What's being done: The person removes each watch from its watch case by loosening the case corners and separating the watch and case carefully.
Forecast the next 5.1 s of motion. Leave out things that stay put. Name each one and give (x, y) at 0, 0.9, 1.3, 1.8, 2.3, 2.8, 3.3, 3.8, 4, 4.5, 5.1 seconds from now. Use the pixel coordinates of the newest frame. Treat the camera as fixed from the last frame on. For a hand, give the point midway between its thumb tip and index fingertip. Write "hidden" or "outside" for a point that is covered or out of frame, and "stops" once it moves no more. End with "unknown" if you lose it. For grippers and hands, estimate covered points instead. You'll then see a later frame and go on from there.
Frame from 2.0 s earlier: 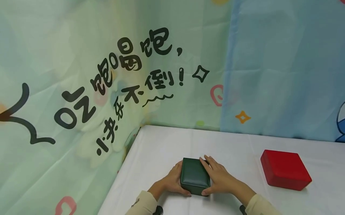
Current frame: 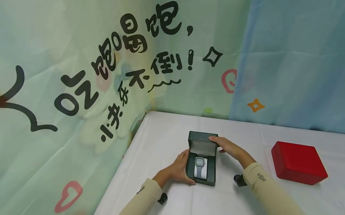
blue-strap watch: (200, 163) (200, 163) (200, 163) (197, 167) (206, 165) (209, 173) (211, 182) (214, 181) (213, 181) (191, 179) (201, 185)
white watch cushion with dark green ends: (201, 168) (201, 168) (201, 168) (200, 169) (205, 165) (206, 170) (207, 176) (209, 175) (208, 176) (196, 172) (202, 174)
left hand: (203, 160) (203, 159) (203, 158) (203, 159) (204, 158) (208, 161) (214, 166) (216, 165) (216, 165) (208, 162) (214, 164)
right hand: (218, 136) (223, 146) (212, 161) (212, 160) (217, 157) unknown

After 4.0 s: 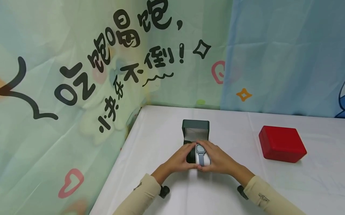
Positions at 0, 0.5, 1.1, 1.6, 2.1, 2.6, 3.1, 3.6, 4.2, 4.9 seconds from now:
blue-strap watch: (201, 150) (196, 149) (200, 152) (200, 152) (202, 153) (200, 152) (203, 152) (208, 152) (203, 150) (199, 158)
white watch cushion with dark green ends: (200, 156) (195, 154) (199, 155) (199, 154) (200, 155) (199, 156) (199, 155) (195, 154) stops
left hand: (208, 151) (201, 148) (206, 150) (207, 150) (207, 150) (206, 150) (206, 150) (202, 149) stops
right hand: (206, 151) (202, 149) (207, 151) (208, 151) (210, 152) (211, 153) (213, 152) (223, 146) (218, 146) (216, 153)

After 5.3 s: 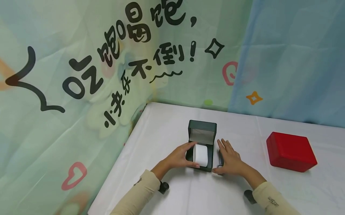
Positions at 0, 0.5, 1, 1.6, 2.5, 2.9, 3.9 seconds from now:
right hand: (223, 152) (212, 151) (211, 149) (211, 150) (211, 150) (211, 151) (223, 138)

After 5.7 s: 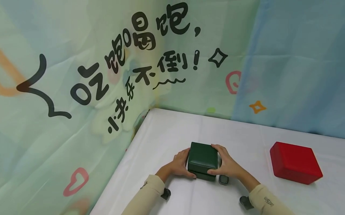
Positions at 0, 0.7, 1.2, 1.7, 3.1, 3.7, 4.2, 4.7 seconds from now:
red watch case: (295, 162) (295, 162) (295, 162) (295, 162) (290, 166) (294, 178) (295, 181) (296, 181)
left hand: (204, 157) (205, 158) (202, 157) (232, 156) (285, 162) (288, 174) (288, 175) (288, 177)
right hand: (218, 154) (219, 158) (229, 158) (283, 161) (307, 165) (313, 178) (314, 180) (316, 172)

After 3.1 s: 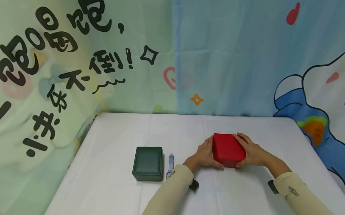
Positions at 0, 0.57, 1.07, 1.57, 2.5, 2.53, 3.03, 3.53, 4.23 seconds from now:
red watch case: (229, 150) (231, 161) (231, 163) (232, 163) (232, 158) stops
cream and gold watch: hidden hidden hidden (228, 169) (228, 169) (228, 169) (228, 169) (230, 169) (215, 177)
white watch cushion: hidden hidden hidden (229, 169) (229, 169) (229, 169) (229, 169) (230, 168) (217, 170)
left hand: (227, 147) (229, 157) (229, 159) (229, 160) (229, 161) (229, 161) (229, 161) (229, 161) (226, 160)
right hand: (241, 147) (245, 158) (245, 159) (246, 152) (253, 132) (253, 132) (240, 161) (240, 161) (229, 161)

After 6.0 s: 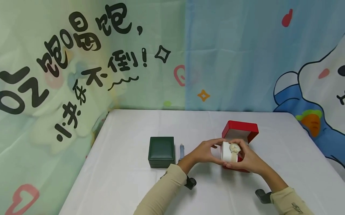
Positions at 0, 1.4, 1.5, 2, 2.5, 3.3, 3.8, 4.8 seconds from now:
cream and gold watch: (234, 149) (236, 152) (236, 152) (237, 151) (238, 152) (241, 150) (256, 146) (254, 154)
left hand: (234, 149) (234, 150) (234, 149) (233, 149) (233, 149) (235, 147) (230, 145) (228, 145)
right hand: (235, 150) (236, 151) (236, 150) (236, 151) (238, 150) (241, 146) (258, 140) (256, 148)

